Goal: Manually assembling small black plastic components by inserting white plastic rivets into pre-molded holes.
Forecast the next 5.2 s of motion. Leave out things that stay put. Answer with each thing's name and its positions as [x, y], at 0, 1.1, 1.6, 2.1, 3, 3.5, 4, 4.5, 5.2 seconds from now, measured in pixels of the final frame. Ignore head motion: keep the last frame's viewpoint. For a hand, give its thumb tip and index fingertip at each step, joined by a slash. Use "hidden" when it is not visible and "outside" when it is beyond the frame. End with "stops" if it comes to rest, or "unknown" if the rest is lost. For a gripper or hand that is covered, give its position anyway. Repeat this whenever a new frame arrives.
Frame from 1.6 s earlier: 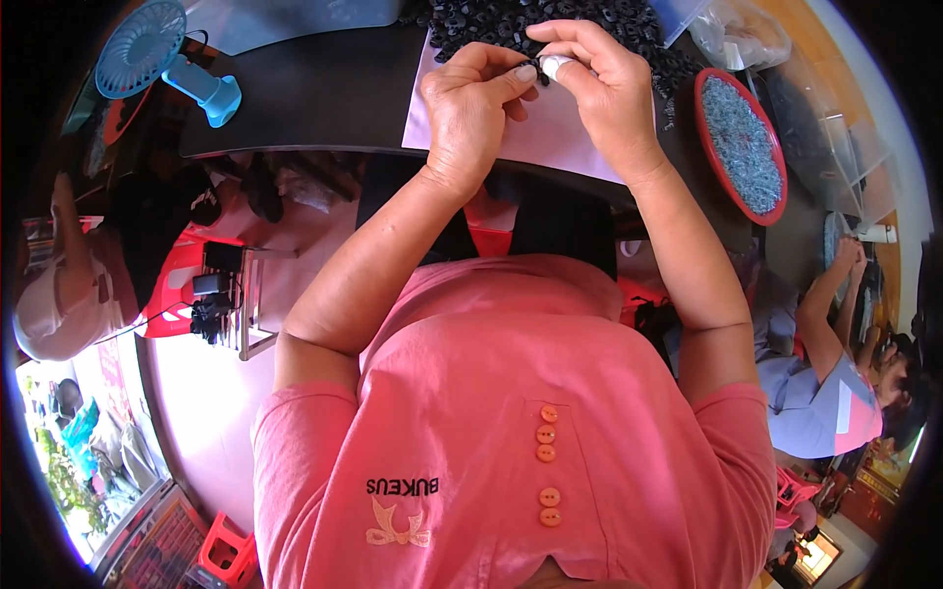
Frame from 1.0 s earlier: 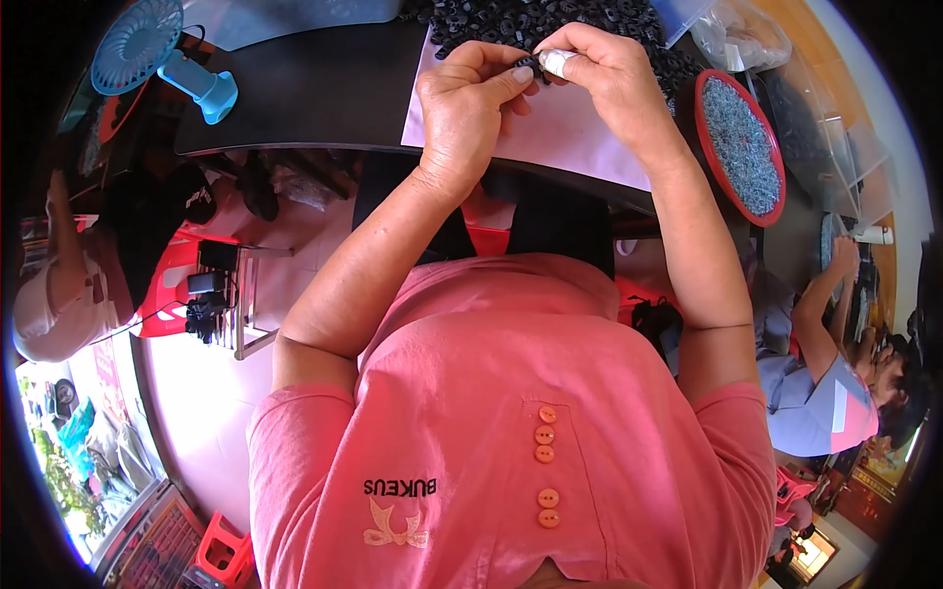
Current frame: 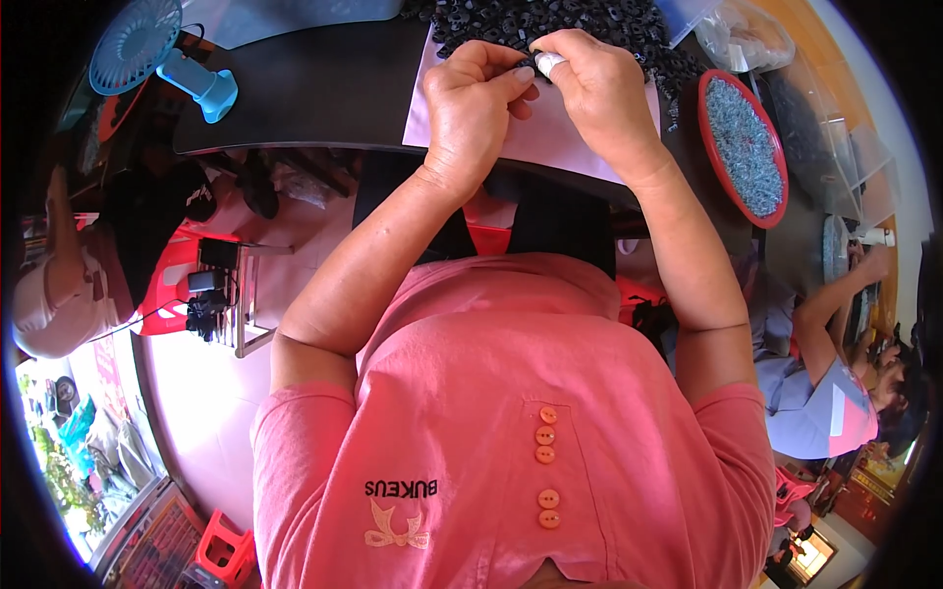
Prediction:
small black plastic component: [532, 63] [542, 63] [545, 65] [544, 67] [540, 63] [554, 69] [553, 78] stops
left hand: [526, 69]/[528, 67] [537, 71]/[535, 68] [542, 74]/[540, 68] [542, 71]/[539, 65] [537, 71]/[535, 68] [543, 71]/[543, 64] [544, 81]/[543, 76] stops
right hand: [549, 61]/[538, 51] [554, 64]/[557, 60] [561, 67]/[550, 60] [567, 62]/[541, 46] [559, 58]/[534, 43] [582, 65]/[566, 35] [577, 72]/[571, 45] stops

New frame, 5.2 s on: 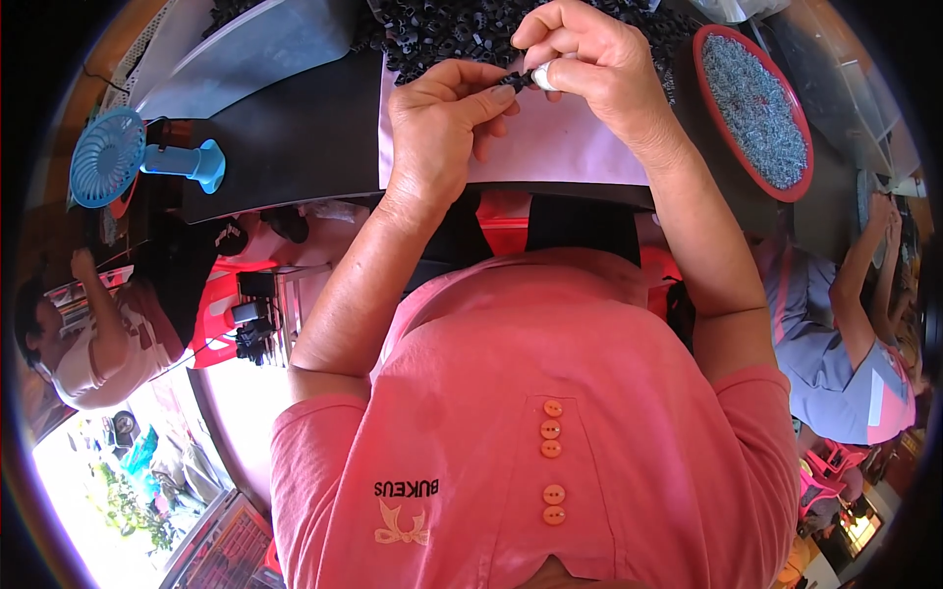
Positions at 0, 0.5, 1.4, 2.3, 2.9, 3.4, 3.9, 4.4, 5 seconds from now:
left hand: [507, 88]/[504, 78] [509, 91]/[508, 83] [516, 87]/[512, 79] [500, 71]/[499, 70] [422, 29]/[431, 31] [508, 18]/[508, 5] [560, 57]/[558, 48] [553, 81]/[558, 58] [549, 61]/[543, 57]
right hand: [538, 71]/[527, 47] [534, 77]/[524, 50] [539, 67]/[512, 53] [523, 87]/[512, 48] [506, 76]/[524, 37] [643, 28]/[644, 19] [642, 31]/[643, 22] [625, 36]/[628, 28] [607, 45]/[599, 28]

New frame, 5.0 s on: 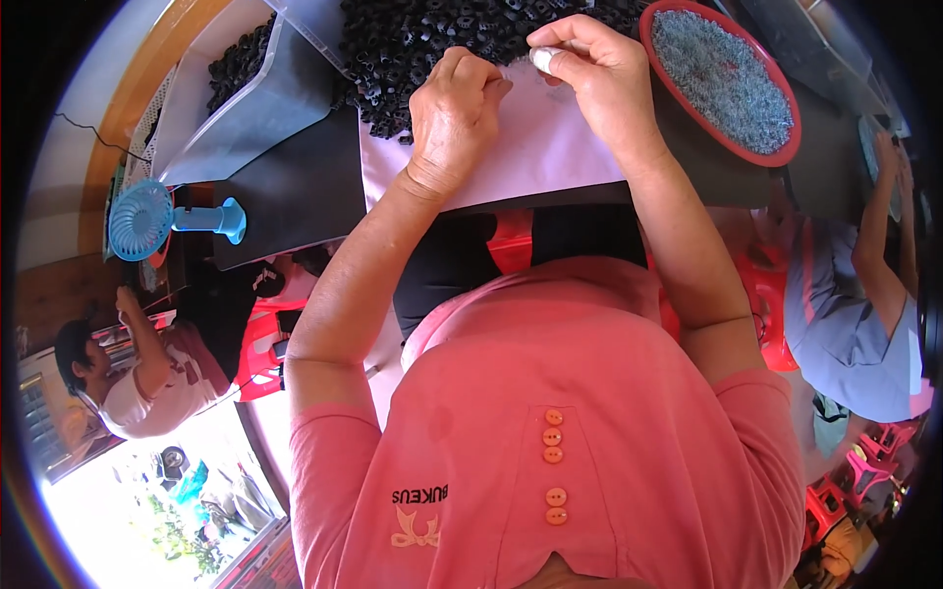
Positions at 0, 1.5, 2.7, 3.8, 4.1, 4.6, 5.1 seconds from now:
small black plastic component: hidden hidden hidden [455, 84] [475, 102] [446, 95] [420, 114]
left hand: [498, 83]/[491, 81] [498, 92]/[490, 84] [433, 78]/[416, 68] [453, 95]/[447, 79] [480, 114]/[475, 99] [440, 102]/[440, 98] [420, 121]/[417, 115]
right hand: [543, 53]/[531, 40] [519, 79]/[506, 69] [515, 99]/[505, 93] [506, 90]/[501, 77] [503, 91]/[495, 79] [492, 111]/[471, 93] [482, 107]/[471, 108]

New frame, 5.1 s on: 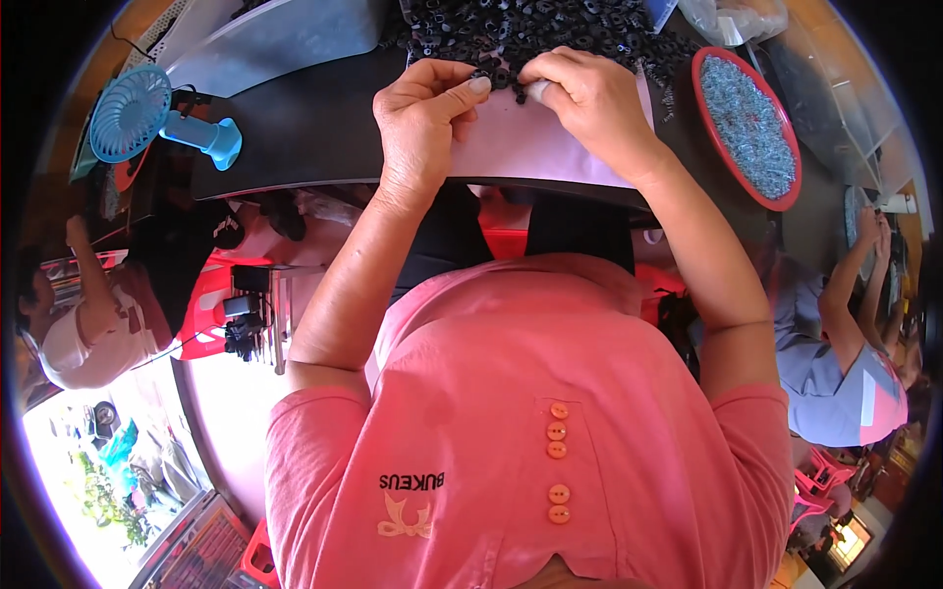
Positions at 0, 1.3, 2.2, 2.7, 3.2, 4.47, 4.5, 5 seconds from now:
small black plastic component: [480, 75] [518, 76] [531, 82] [536, 82] [530, 73] [523, 76] [523, 75] hidden
left hand: [480, 82]/[475, 75] [505, 76]/[509, 76] [531, 87]/[528, 85] [535, 88]/[531, 81] [530, 85]/[525, 82] [520, 74]/[519, 77] [519, 73]/[518, 76] [507, 69]/[507, 71]
right hand: [541, 88]/[530, 86] [547, 72]/[525, 63] [550, 75]/[530, 58] [555, 71]/[529, 54] [544, 70]/[520, 60] [538, 88]/[509, 50] [538, 87]/[504, 50] [517, 88]/[498, 42]

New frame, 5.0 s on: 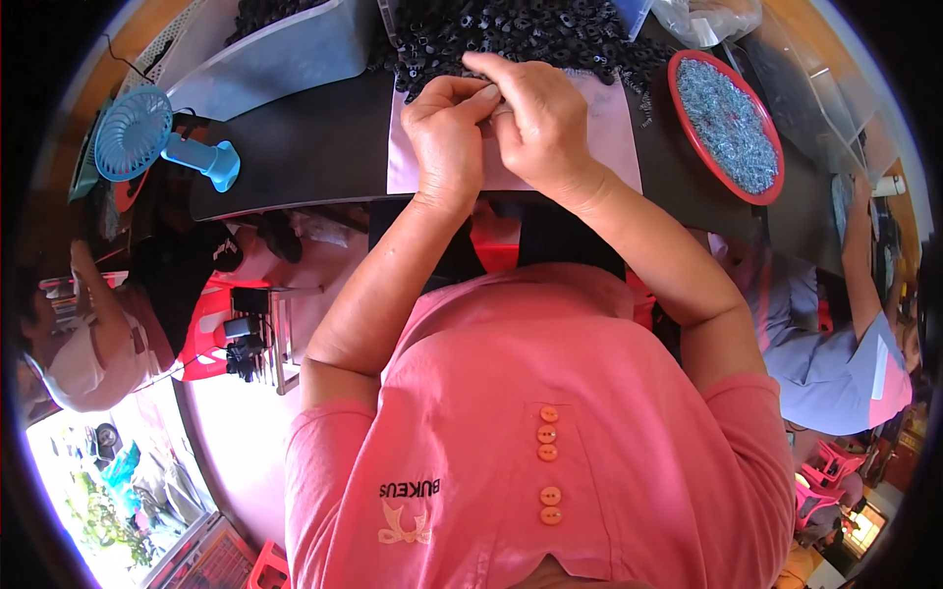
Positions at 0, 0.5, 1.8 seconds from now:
left hand: [489, 88]/[489, 89] outside [596, 82]/[598, 69]
right hand: [499, 105]/[478, 62] [633, 103]/[628, 83] [657, 60]/[655, 53]

